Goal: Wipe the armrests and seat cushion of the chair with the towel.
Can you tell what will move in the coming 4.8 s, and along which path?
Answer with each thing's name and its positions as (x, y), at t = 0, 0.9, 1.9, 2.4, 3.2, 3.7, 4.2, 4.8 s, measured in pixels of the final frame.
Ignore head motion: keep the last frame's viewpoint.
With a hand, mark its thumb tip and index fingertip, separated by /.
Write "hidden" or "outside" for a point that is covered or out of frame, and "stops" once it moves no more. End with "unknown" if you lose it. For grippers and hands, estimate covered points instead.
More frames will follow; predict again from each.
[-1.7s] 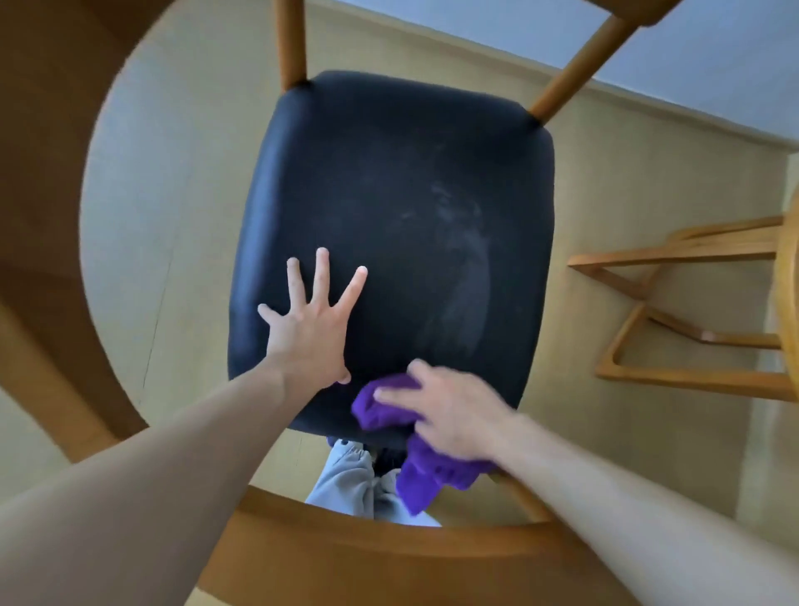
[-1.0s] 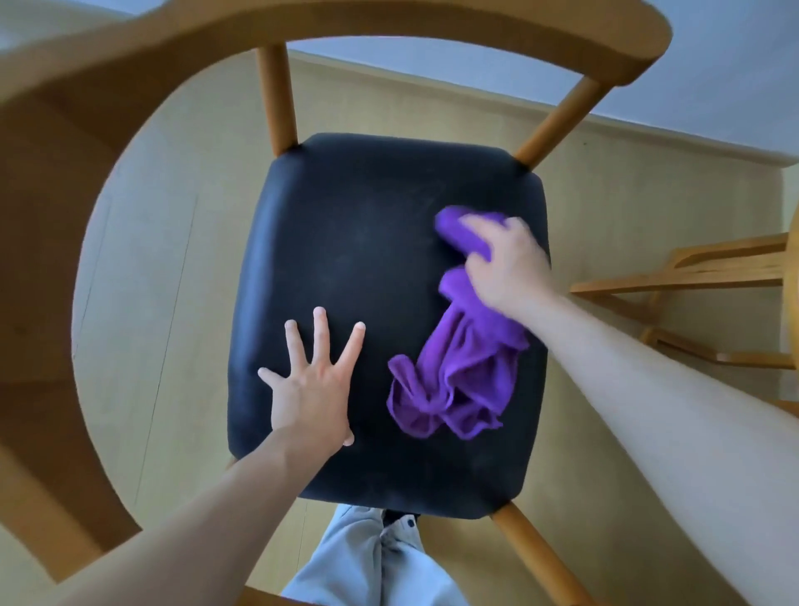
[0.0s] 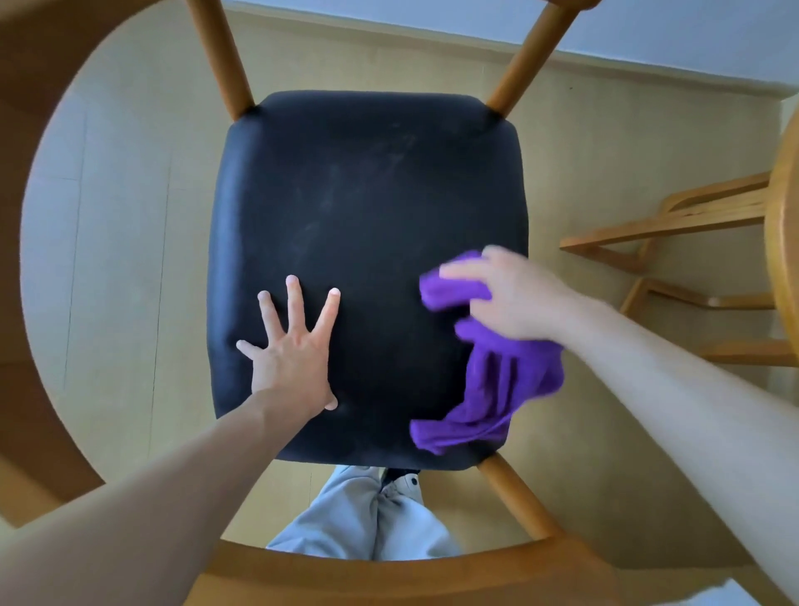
purple towel: (497, 356) (446, 362) (468, 294) (422, 288) (439, 422) (449, 272) (430, 343) (491, 263)
left hand: (338, 407)/(333, 285) (336, 407)/(332, 289) (460, 351)/(469, 334) (387, 311)/(368, 275) (421, 464)/(426, 454) (415, 295)/(430, 261) (353, 374)/(353, 291) (351, 368)/(351, 287)
right hand: (475, 292)/(439, 264) (386, 390)/(348, 356) (482, 219)/(449, 232) (427, 254)/(451, 200) (450, 449)/(463, 421) (430, 234)/(445, 206) (440, 361)/(453, 324) (475, 251)/(490, 239)

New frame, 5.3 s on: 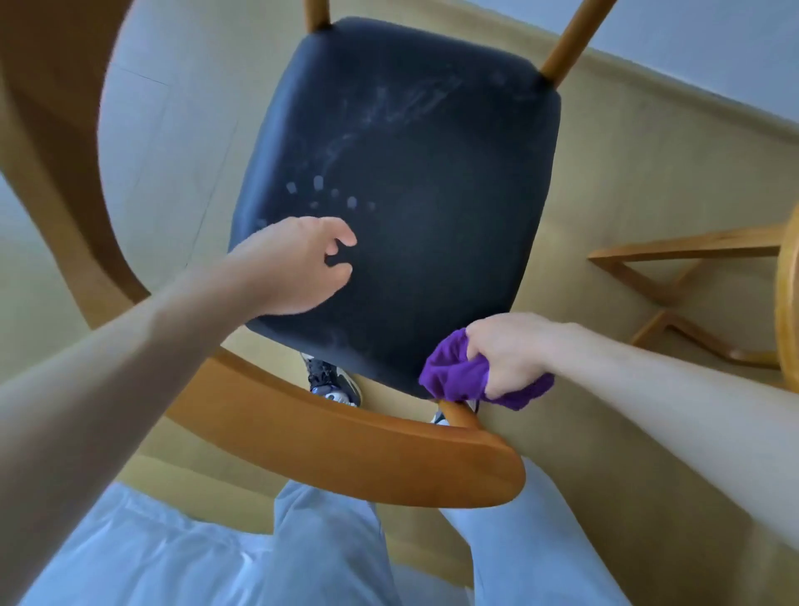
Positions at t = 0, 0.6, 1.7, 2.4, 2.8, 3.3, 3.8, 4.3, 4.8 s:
purple towel: (472, 372) (423, 360) (375, 209) (353, 311) (363, 154) (289, 245) (250, 191) (333, 155) (420, 128)
left hand: (344, 259)/(354, 241) (313, 360)/(309, 370) (300, 366)/(293, 386) (314, 373)/(305, 389) (154, 212)/(160, 228) (169, 227)/(144, 241) (166, 236)/(144, 245) (172, 238)/(152, 253) (168, 229)/(147, 244)
right hand: (482, 388)/(497, 380) (434, 402)/(416, 394) (357, 130)/(388, 117) (345, 302)/(322, 256) (342, 88)/(370, 74) (278, 289)/(247, 248) (237, 191)/(256, 167) (342, 111)/(349, 62) (441, 55)/(484, 39)

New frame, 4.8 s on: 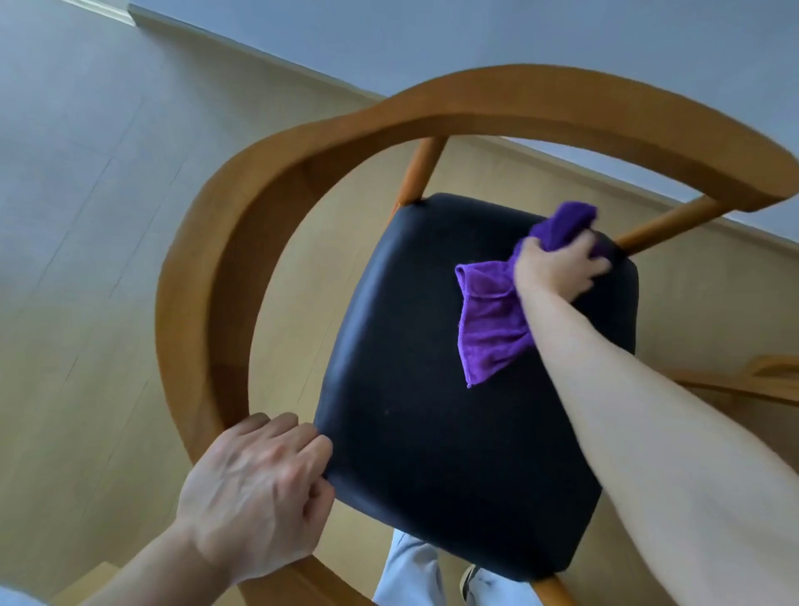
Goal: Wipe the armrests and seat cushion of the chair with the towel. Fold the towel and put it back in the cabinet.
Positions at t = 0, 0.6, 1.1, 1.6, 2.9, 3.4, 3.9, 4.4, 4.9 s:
purple towel: (509, 295) (413, 460) (541, 534) hidden hidden hidden hidden hidden hidden
left hand: (321, 468)/(303, 489) (314, 466)/(294, 490) (495, 573)/(478, 511) unknown
right hand: (536, 239)/(576, 227) (389, 477)/(385, 431) outside/(619, 507) unknown

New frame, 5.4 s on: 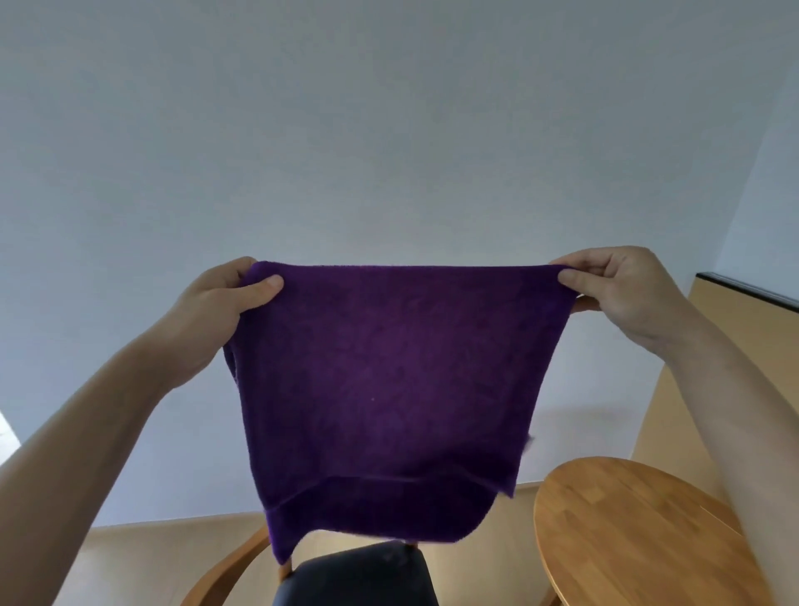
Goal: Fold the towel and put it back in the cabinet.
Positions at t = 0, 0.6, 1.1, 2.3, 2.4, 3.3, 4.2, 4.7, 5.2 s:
purple towel: (390, 400) (417, 434) (391, 378) (351, 317) (369, 379) (376, 347) (188, 482) outside outside
left hand: (282, 280)/(287, 295) (335, 316)/(348, 323) (421, 299)/(403, 267) (266, 252)/(308, 270) (317, 345)/(356, 372) (341, 352)/(327, 277) (154, 448)/(165, 454) outside outside
right hand: (562, 277)/(545, 271) (526, 306)/(516, 295) (451, 305)/(397, 266) (388, 238)/(387, 255) (390, 298)/(387, 317) (415, 344)/(413, 284) (226, 422)/(214, 436) outside outside

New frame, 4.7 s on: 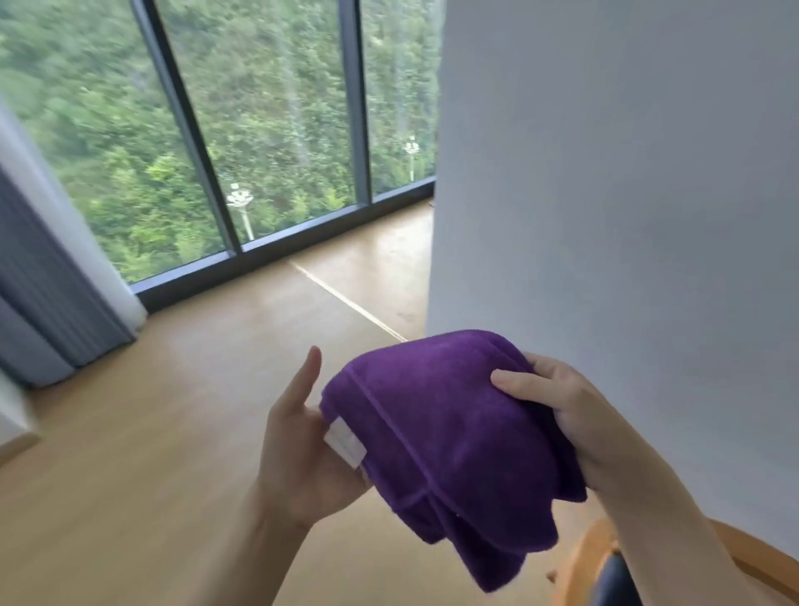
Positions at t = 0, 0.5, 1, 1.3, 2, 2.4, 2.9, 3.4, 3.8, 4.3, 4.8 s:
purple towel: (452, 444) (307, 319) (277, 217) (273, 205) (351, 166) (378, 148) (429, 140) (482, 135) (520, 144) (538, 182) (546, 223)
left hand: (342, 345)/(414, 369) (291, 282)/(301, 284) (252, 204)/(265, 211) (255, 194)/(264, 198) (339, 161)/(344, 158) (369, 144)/(374, 142) (422, 134)/(428, 132) (476, 128)/(482, 128) (518, 140)/(525, 141) (539, 180)/(545, 180) (550, 220)/(555, 221)
right hand: (493, 384)/(471, 376) (330, 300)/(333, 315) (302, 196)/(287, 213) (294, 199)/(289, 201) (365, 168)/(364, 163) (391, 149)/(391, 144) (439, 144)/(439, 143) (492, 139)/(492, 139) (524, 146)/(526, 145) (538, 185)/(540, 184) (543, 227)/(545, 226)

